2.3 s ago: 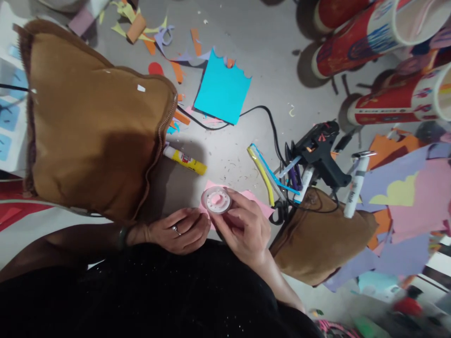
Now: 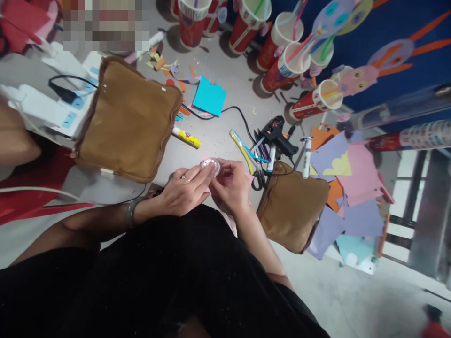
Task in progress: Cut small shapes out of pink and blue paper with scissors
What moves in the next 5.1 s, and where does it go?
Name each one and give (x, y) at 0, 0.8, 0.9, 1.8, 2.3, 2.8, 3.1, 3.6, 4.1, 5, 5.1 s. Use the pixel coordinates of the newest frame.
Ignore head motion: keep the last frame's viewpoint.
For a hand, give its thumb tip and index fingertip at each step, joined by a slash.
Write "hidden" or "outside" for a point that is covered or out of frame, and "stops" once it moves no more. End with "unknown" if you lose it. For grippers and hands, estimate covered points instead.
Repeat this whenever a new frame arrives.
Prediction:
clear pen with black grip: hidden hidden hidden hidden (309, 121) (291, 116) (215, 116) (208, 130) (206, 130) (240, 146) (242, 151)
left hand: (205, 189)/(215, 170) (209, 187)/(215, 169) (210, 189)/(215, 167) (215, 197)/(214, 167) stops
right hand: (210, 175)/(220, 166) (211, 184)/(221, 159) (217, 190)/(222, 167) unknown

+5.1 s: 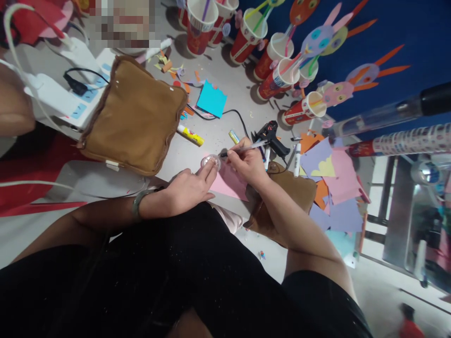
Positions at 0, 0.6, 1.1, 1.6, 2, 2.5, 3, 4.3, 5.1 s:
clear pen with black grip: (242, 148) (236, 186) (236, 189) (245, 167) (255, 142) (206, 139) (200, 140) (205, 138) (271, 154)
right hand: (225, 149)/(234, 153) (224, 177)/(225, 179) (220, 181)/(223, 183) (230, 165)/(235, 170) (233, 144)/(237, 148) (201, 152)/(203, 154) (198, 152)/(201, 154) (201, 148)/(202, 150) (252, 149)/(253, 155)

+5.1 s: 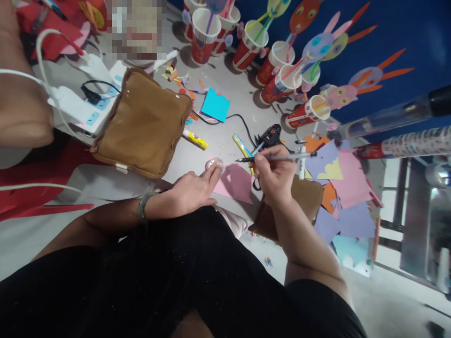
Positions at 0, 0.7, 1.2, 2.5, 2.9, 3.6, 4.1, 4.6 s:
clear pen with black grip: (275, 158) (224, 203) (214, 197) (232, 198) (218, 197) (235, 196) (242, 187) (224, 166)
left hand: (216, 198)/(221, 166) (215, 201)/(219, 166) (211, 199)/(219, 165) (215, 199)/(218, 164) (215, 197)/(218, 165) (210, 196)/(217, 163) (212, 190)/(215, 163) (209, 184)/(214, 168)
right hand: (255, 153)/(256, 158) (216, 197)/(213, 193) (211, 192)/(206, 187) (224, 193)/(222, 191) (213, 191)/(208, 189) (226, 189)/(225, 187) (234, 186)/(229, 176) (213, 175)/(214, 159)

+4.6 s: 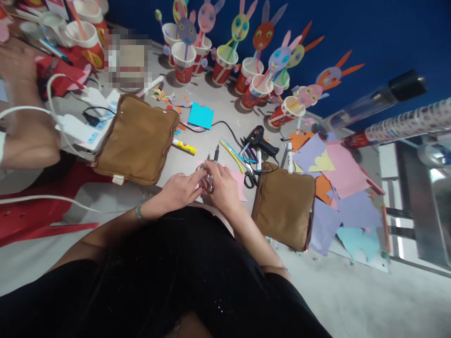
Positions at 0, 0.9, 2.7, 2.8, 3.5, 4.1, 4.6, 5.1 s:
small white tape roll: (205, 173) (234, 148) (239, 120) stops
clear pen with black grip: (214, 168) (243, 142) hidden (177, 103) (233, 157) (227, 169) stops
small red circle: (170, 108) (170, 108) hidden hidden (218, 162) (215, 172) stops
left hand: (202, 187)/(205, 171) (201, 187)/(206, 169) (199, 188)/(205, 185) (197, 189)/(205, 187) (200, 188)/(208, 188) (205, 194)/(209, 194) (205, 195)/(210, 193) (206, 193)/(212, 191)
right hand: (204, 178)/(203, 162) (234, 154)/(231, 139) unknown

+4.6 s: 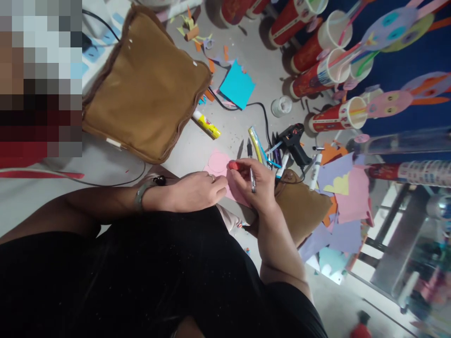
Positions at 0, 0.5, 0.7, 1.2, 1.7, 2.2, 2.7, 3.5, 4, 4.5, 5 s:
clear pen with black grip: (251, 167) (251, 166) (251, 168) (288, 153) (255, 133) (250, 135) (256, 139) (268, 176) (252, 194) (247, 201) (230, 209)
left hand: (214, 189)/(219, 186) (217, 188)/(221, 185) (219, 187)/(221, 184) (219, 185)/(219, 187) (223, 187)/(220, 186) (223, 186)/(220, 186) (221, 185)/(219, 186) (217, 185)/(227, 179) (213, 186)/(229, 175) (214, 185)/(236, 168) (216, 183)/(238, 173)
right hand: (233, 170)/(232, 165) (234, 170)/(231, 164) (235, 171)/(232, 164) (272, 152)/(260, 143) (240, 142)/(241, 149) (236, 144)/(237, 151) (241, 146)/(243, 151) (250, 168)/(250, 173) (239, 180)/(238, 180) (233, 187)/(232, 182) (226, 190)/(221, 178)

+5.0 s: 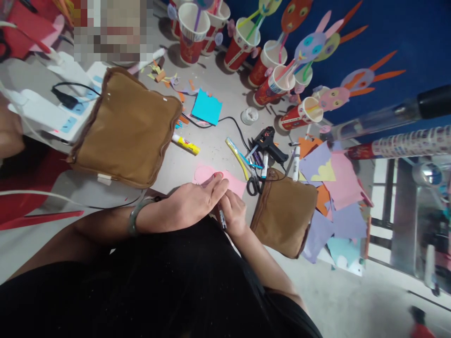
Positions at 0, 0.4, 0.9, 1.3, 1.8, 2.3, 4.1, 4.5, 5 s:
pink paper piece with cut edges: (223, 179) (223, 179) (223, 179) (220, 185) (228, 159) (221, 161) (241, 148) (235, 154) (235, 154)
clear pen with black grip: (222, 218) (221, 215) (227, 208) (228, 206) (225, 180) (227, 171) (261, 168) (293, 161) (307, 160)
black hot glue gun: (266, 143) (266, 143) (266, 143) (266, 143) (266, 143) (266, 143) (266, 143) (272, 141) (287, 148)
left hand: (204, 195)/(224, 181) (203, 197)/(223, 180) (204, 196)/(221, 177) (205, 198)/(220, 175) (217, 167)/(223, 157) (218, 156)/(226, 151) (221, 154)/(221, 151) (207, 157)/(209, 155) (203, 161)/(202, 160)
right hand: (216, 199)/(209, 189) (217, 197)/(211, 190) (220, 198)/(216, 191) (220, 205)/(219, 191) (215, 182)/(220, 163) (222, 174)/(222, 164) (254, 158)/(258, 157) (271, 158)/(274, 157) (289, 162)/(295, 157)

